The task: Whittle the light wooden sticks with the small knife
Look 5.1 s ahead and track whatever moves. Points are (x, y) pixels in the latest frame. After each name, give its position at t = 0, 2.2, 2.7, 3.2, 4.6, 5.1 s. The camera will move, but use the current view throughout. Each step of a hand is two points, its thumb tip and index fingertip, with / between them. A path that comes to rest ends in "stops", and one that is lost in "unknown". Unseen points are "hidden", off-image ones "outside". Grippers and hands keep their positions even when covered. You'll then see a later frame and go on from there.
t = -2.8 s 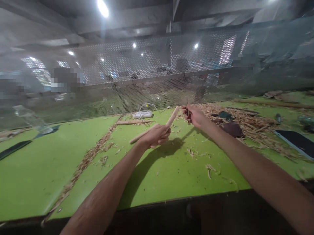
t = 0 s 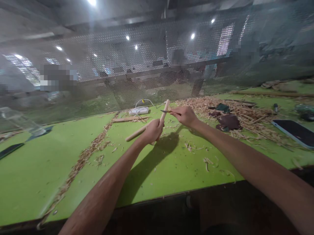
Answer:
small carving knife: (172, 113) hidden (169, 115) hidden (173, 120) (173, 119)
left hand: (166, 121)/(162, 127) (165, 127)/(159, 122) (165, 130)/(161, 125) (170, 131)/(166, 129) (176, 130)/(168, 130) (179, 131)/(169, 128)

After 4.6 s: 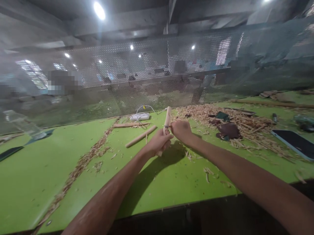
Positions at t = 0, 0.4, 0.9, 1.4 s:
light wooden stick: (165, 131) (167, 132) (165, 131) (162, 148)
small carving knife: (173, 127) (173, 126) (172, 124) (173, 116)
left hand: (176, 137)/(168, 137) (179, 139)/(169, 135) (180, 140)/(168, 136) (179, 156)/(163, 149)
right hand: (173, 126)/(173, 128) (175, 123)/(173, 125) (173, 121)/(171, 123) (176, 116)/(175, 117)

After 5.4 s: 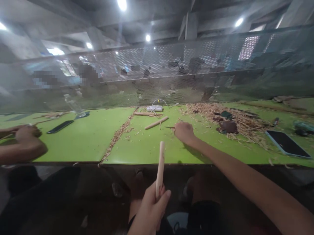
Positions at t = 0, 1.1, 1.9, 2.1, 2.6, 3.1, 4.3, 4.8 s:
light wooden stick: (159, 186) (164, 195) (168, 196) (168, 196) (164, 190) (180, 209) (168, 199) (164, 196)
small carving knife: (176, 128) (179, 126) (175, 161) (176, 161) (172, 149) (182, 125) hidden hidden
left hand: (174, 189)/(164, 198) (178, 195)/(165, 201) (174, 188)/(172, 197) (173, 187)/(170, 196) (172, 182)/(168, 194) (186, 201)/(179, 215) (178, 191)/(173, 205) (172, 188)/(167, 202)
right hand: (176, 129)/(178, 131) (182, 127)/(180, 129) (175, 157)/(174, 159) (177, 155)/(175, 158) (174, 145)/(174, 148) (184, 127)/(182, 128) unknown

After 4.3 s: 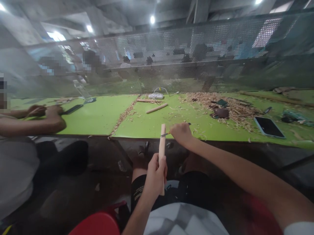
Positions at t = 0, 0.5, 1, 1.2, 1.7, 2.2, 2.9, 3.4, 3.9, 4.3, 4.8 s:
light wooden stick: (161, 159) (159, 158) (162, 163) (166, 163) (168, 166) (166, 167) (166, 168) (165, 166) (168, 179) (167, 176) (172, 172)
small carving knife: hidden hidden (183, 116) (177, 134) (179, 135) (179, 131) (178, 141) (178, 137) (189, 121) (188, 135) (188, 151)
left hand: (169, 153)/(165, 164) (165, 152)/(160, 162) (172, 158)/(167, 169) (171, 159)/(168, 168) (175, 160)/(171, 170) (177, 162)/(171, 175) (171, 162)/(171, 171) (168, 160)/(167, 169) (173, 177)/(169, 186) (170, 173)/(168, 182) (182, 170)/(179, 174)

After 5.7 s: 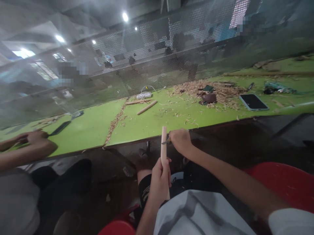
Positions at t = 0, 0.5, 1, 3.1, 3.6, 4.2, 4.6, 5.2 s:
light wooden stick: (164, 162) (156, 158) (162, 169) (159, 165) (159, 166) (154, 150) (154, 143) (152, 141)
small carving knife: (171, 139) (161, 134) (172, 106) (171, 108) (170, 124) (161, 135) (159, 122) (158, 125)
left hand: (171, 155)/(171, 162) (163, 153)/(164, 159) (166, 162)/(170, 166) (169, 159)/(170, 166) (162, 158)/(167, 165) (155, 142)/(161, 148) (155, 135)/(162, 143) (154, 132)/(159, 140)
right hand: (173, 134)/(172, 137) (164, 129)/(163, 131) (173, 109)/(173, 110) (173, 109)/(173, 110) (160, 126)/(169, 131) (162, 129)/(162, 133) (159, 119)/(160, 122) (157, 120)/(158, 123)

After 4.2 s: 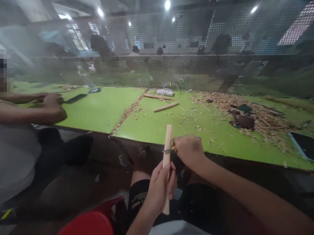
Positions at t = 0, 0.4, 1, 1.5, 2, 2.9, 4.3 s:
light wooden stick: (166, 168) (167, 159) (166, 155) (166, 155) (167, 160) (179, 107) (184, 104)
small carving knife: (175, 148) (176, 131) (174, 134) (174, 132) (177, 120) (198, 107) (216, 104)
left hand: (171, 160)/(174, 168) (173, 150)/(176, 160) (172, 146)/(174, 156) (173, 146)/(174, 156) (175, 152)/(176, 162) (185, 102)/(185, 106) (180, 102)/(180, 104)
right hand: (178, 142)/(176, 145) (178, 128)/(177, 131) (175, 128)/(174, 131) (177, 127)/(176, 129) (181, 119)/(179, 122) (188, 105)/(186, 116) (204, 103)/(203, 105)

